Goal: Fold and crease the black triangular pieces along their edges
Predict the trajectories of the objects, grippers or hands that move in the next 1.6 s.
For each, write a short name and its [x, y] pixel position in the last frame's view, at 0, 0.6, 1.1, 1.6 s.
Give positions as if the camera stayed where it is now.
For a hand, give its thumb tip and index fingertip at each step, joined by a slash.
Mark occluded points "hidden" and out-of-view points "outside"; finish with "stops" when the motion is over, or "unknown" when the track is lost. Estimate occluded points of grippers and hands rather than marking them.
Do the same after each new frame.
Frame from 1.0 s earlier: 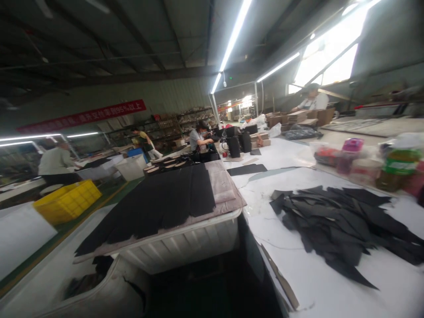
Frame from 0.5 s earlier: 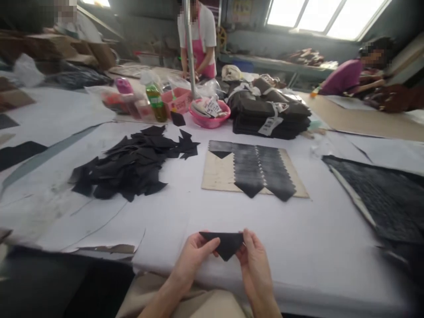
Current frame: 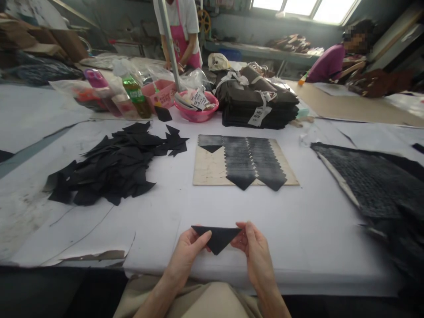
black triangular fabric piece: [218, 238] [218, 241] [210, 240] [205, 234]
right hand: [248, 222]/[238, 226] [229, 228]/[230, 239] [224, 234]/[223, 242] [247, 227]/[246, 233]

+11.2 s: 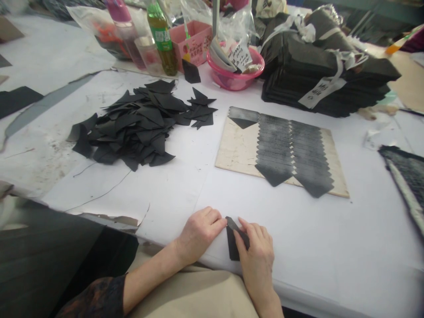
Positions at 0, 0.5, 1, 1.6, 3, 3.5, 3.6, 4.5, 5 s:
right hand: [238, 230]/[238, 223] [239, 233]/[231, 225] [240, 234]/[231, 224] [240, 234]/[230, 224] [237, 234]/[234, 229] [243, 239]/[234, 231] [243, 239]/[234, 230] [242, 239]/[237, 233] [243, 241]/[235, 234]

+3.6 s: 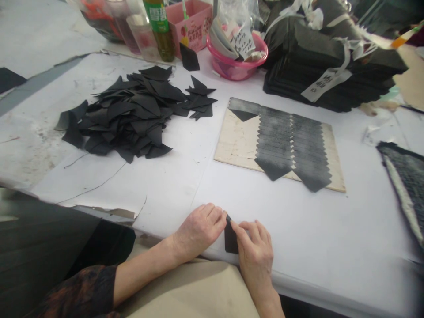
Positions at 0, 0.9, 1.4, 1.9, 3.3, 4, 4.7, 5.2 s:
black triangular fabric piece: [231, 238] [228, 232] [229, 233] [232, 234] [234, 234] [234, 231] stops
left hand: [221, 220]/[226, 215] [220, 223]/[229, 216] [220, 225]/[228, 218] [223, 227]/[231, 220] [226, 235]/[237, 228] [230, 242]/[240, 234] [235, 247]/[245, 241] [235, 248]/[246, 242]
right hand: [241, 231]/[233, 223] [241, 232]/[236, 226] [242, 234]/[234, 227] [243, 240]/[243, 232] [253, 250]/[244, 241] [255, 254]/[246, 245] [258, 257]/[247, 248] [259, 259]/[253, 253]

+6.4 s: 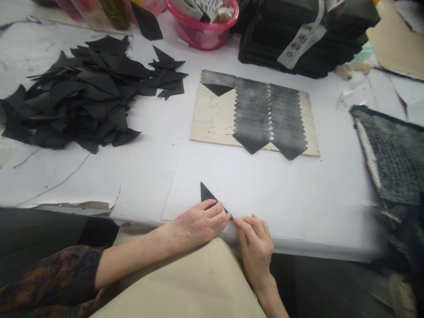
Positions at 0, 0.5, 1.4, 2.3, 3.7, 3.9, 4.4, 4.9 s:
black triangular fabric piece: [212, 201] [211, 200] [212, 200] [222, 227] [225, 234] [225, 234] [227, 227] [230, 221]
left hand: [221, 223]/[230, 217] [221, 223]/[231, 217] [220, 223]/[230, 216] [231, 219]/[230, 225] [239, 226]/[231, 233] [240, 226]/[231, 233] [231, 220]/[220, 228] [222, 213]/[212, 225]
right hand: [241, 225]/[236, 221] [240, 228]/[233, 221] [236, 223]/[237, 221] [240, 229]/[240, 223] [254, 227]/[243, 223] [249, 227]/[240, 227] [257, 216]/[248, 221] [253, 208]/[248, 220]

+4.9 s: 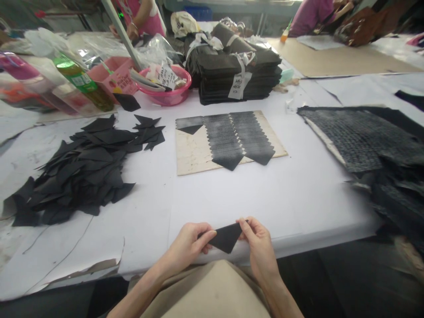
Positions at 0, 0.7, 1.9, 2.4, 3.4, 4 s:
black triangular fabric piece: [226, 237] [223, 228] [223, 230] [223, 228] [222, 229] [219, 225]
left hand: [217, 232]/[213, 246] [205, 224]/[199, 240] [204, 227]/[200, 243] [203, 228]/[199, 243] [203, 229]/[198, 238] [205, 223]/[199, 231]
right hand: [241, 218]/[242, 230] [245, 213]/[239, 223] [235, 216]/[228, 214] [241, 215]/[242, 215] [241, 212]/[239, 215] [239, 211]/[238, 214]

